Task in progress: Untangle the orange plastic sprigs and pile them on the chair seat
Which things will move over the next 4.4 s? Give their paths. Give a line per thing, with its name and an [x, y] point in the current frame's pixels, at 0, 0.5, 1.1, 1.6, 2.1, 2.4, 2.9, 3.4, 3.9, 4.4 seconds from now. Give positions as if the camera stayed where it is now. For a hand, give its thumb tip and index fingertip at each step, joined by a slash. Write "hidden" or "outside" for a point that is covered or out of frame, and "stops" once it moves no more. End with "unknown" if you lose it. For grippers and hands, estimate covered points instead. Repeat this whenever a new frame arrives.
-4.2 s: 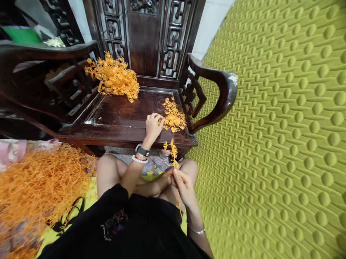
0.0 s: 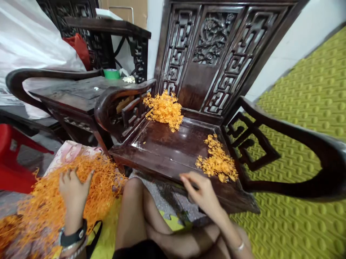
branched orange plastic sprig: hidden [175, 114] [194, 82] [211, 66] [241, 37] [196, 95] [188, 204] [170, 205] [163, 215] [140, 233]
left hand: [93, 170]/[79, 166] [172, 125]/[178, 113] [159, 103]/[160, 102] [154, 105]/[154, 105] [162, 97]/[159, 99] [185, 89]/[192, 82] [179, 200]/[174, 185] unknown
right hand: [182, 177]/[178, 178] [176, 116]/[175, 119] [223, 65]/[215, 69] unknown

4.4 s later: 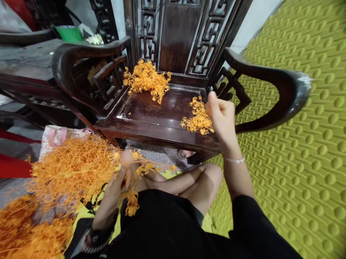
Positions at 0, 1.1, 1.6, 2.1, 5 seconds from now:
branched orange plastic sprig: [134, 176] [153, 163] [155, 167] [154, 177] [154, 152]
right hand: [221, 91]/[221, 112] [184, 122]/[174, 129] [174, 134]/[169, 133] [222, 111]/[214, 132] [168, 157]/[177, 166]

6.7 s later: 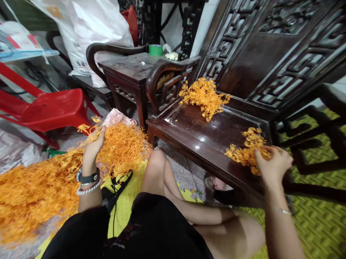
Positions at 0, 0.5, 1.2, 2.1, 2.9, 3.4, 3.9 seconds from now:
branched orange plastic sprig: [168, 168] [160, 165] [169, 178] [185, 193] [175, 200] [189, 186] [198, 201]
right hand: [254, 148]/[258, 151] [180, 157]/[175, 157] unknown

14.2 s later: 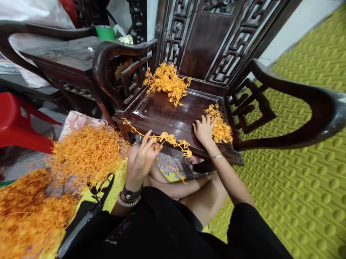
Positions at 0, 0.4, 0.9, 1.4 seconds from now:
branched orange plastic sprig: [159, 140] [158, 140] [152, 143] [173, 155]
left hand: [153, 140]/[153, 130] [154, 145]/[152, 144] [147, 141]/[154, 145] [173, 168]/[177, 166]
right hand: [194, 124]/[195, 124] [178, 115]/[179, 107] [194, 117]/[197, 117] [178, 142]/[171, 149]

